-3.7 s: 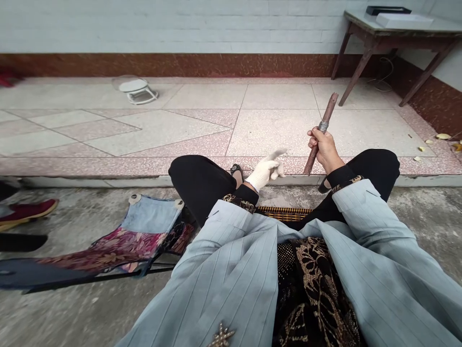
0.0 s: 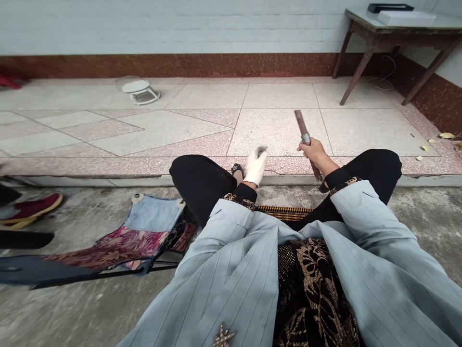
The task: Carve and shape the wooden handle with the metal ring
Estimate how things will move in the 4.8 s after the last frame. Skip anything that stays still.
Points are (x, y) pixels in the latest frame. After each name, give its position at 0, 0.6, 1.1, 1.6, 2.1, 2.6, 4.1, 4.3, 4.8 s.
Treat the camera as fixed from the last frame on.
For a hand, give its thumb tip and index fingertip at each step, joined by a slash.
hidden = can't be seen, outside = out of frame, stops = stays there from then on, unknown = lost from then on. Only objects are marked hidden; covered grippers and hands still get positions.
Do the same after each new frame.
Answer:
wooden handle with metal wire ring: (308, 145) (298, 153) (302, 168) (297, 150) (318, 176) (295, 149) (314, 137) (323, 134) (322, 137)
left hand: (267, 153)/(267, 147) (287, 166)/(289, 168) (285, 168)/(286, 169) (289, 171)/(292, 171) (291, 183)/(292, 185) (283, 154)/(292, 153) (258, 153)/(262, 145) (249, 150)/(256, 148) (242, 138)/(248, 139)
right hand: (300, 147)/(300, 144) (292, 150)/(291, 148) (306, 174)/(297, 173) (295, 152)/(295, 146) (314, 185)/(308, 183) (295, 151)/(294, 155) (302, 142)/(307, 137) (311, 137)/(317, 132) (310, 139)/(316, 136)

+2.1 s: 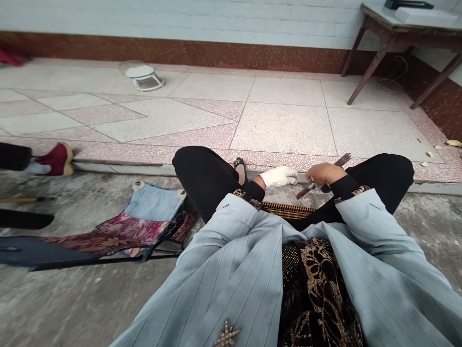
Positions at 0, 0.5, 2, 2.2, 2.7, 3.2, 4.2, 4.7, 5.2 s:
wooden handle with metal wire ring: (322, 176) (302, 147) (321, 136) (331, 133) (330, 137) (336, 137) (335, 133) (334, 134) (330, 139)
left hand: (294, 182)/(295, 183) (289, 151)/(297, 151) (263, 148)/(268, 141) (254, 145)/(261, 143) (249, 132)/(254, 134) (264, 153)/(271, 147) (264, 146)/(266, 149) (253, 133)/(255, 140) (251, 138)/(249, 132)
right hand: (317, 185)/(311, 182) (302, 149)/(300, 153) (309, 140)/(314, 135) (318, 136)/(325, 131) (317, 138)/(323, 135) (323, 136)/(329, 134) (322, 131)/(328, 133) (320, 130)/(326, 132) (319, 134)/(324, 135)

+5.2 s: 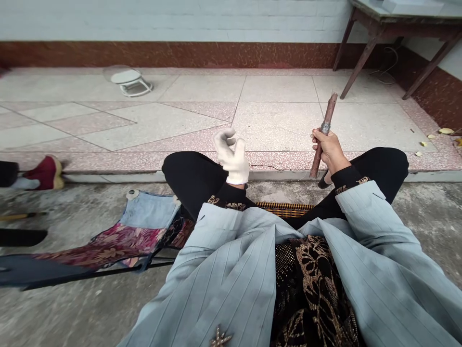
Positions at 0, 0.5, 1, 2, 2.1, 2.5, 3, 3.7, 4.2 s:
wooden handle with metal wire ring: (323, 134) (310, 142) (305, 139) (312, 155) (313, 152) (316, 133) (314, 136) (308, 143) (301, 143)
left hand: (242, 138)/(239, 132) (294, 151)/(297, 143) (287, 141)/(293, 148) (281, 157)/(280, 154) (287, 160)/(286, 156) (306, 173)/(308, 173) (284, 158)/(286, 159) (296, 157)/(293, 137) (283, 142)/(289, 150)
right hand: (312, 130)/(317, 131) (298, 140)/(302, 141) (293, 144)/(297, 142) (305, 169)/(306, 166) (307, 166)/(308, 164) (305, 139)/(307, 137) (300, 138)/(303, 138) (295, 141)/(297, 142) (289, 147)/(292, 147)

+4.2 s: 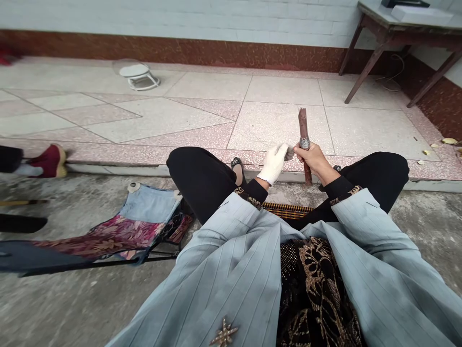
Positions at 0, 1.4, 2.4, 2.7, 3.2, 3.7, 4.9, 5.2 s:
left hand: (287, 144)/(293, 152) (298, 169)/(296, 170) (286, 155)/(287, 156) (282, 156)/(283, 156) (294, 152)/(298, 156) (301, 156)/(303, 155) (293, 151)/(297, 145) (294, 150)/(297, 151)
right hand: (293, 149)/(297, 149) (298, 153)/(300, 150) (306, 156)/(304, 154) (306, 159)/(305, 155) (299, 153)/(300, 151) (295, 149)/(297, 149) (298, 152)/(299, 147) (298, 149)/(301, 143)

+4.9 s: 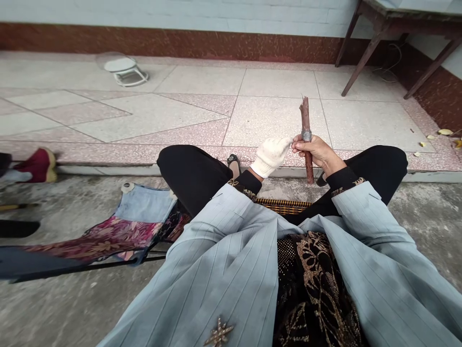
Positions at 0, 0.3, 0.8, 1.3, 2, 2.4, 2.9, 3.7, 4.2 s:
left hand: (289, 146)/(293, 140) (290, 145)/(293, 146) (300, 149)/(301, 152) (297, 150)/(301, 146) (290, 141)/(292, 139) (294, 145)/(294, 143) (292, 152)/(292, 146) (288, 155)/(295, 145) (294, 162)/(305, 160)
right hand: (294, 147)/(295, 142) (294, 143)/(297, 138) (295, 139)/(298, 138) (296, 142)/(291, 140) (294, 140)/(297, 140) (290, 145)/(294, 145) (294, 145)/(295, 143) (294, 146)/(295, 145) (304, 137)/(305, 137)

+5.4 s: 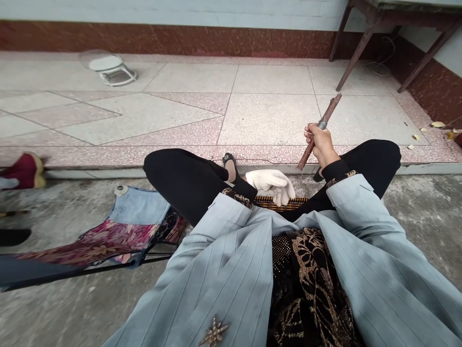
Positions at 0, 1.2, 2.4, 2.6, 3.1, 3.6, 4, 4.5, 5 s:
wooden handle with metal wire ring: (320, 130) (305, 135) (302, 136) (302, 137) (301, 135) (299, 136) (299, 138) (304, 140) (306, 138)
left hand: (284, 169)/(285, 173) (283, 140)/(285, 137) (286, 145)/(286, 142) (285, 145)/(286, 145) (283, 137)/(284, 144) unknown
right hand: (309, 125)/(311, 126) (291, 142)/(291, 134) (289, 141)/(290, 138) (289, 143)/(290, 139) (288, 141)/(288, 137) (286, 143)/(288, 143) (287, 144)/(288, 143) (290, 143)/(297, 143) (292, 139)/(299, 139)

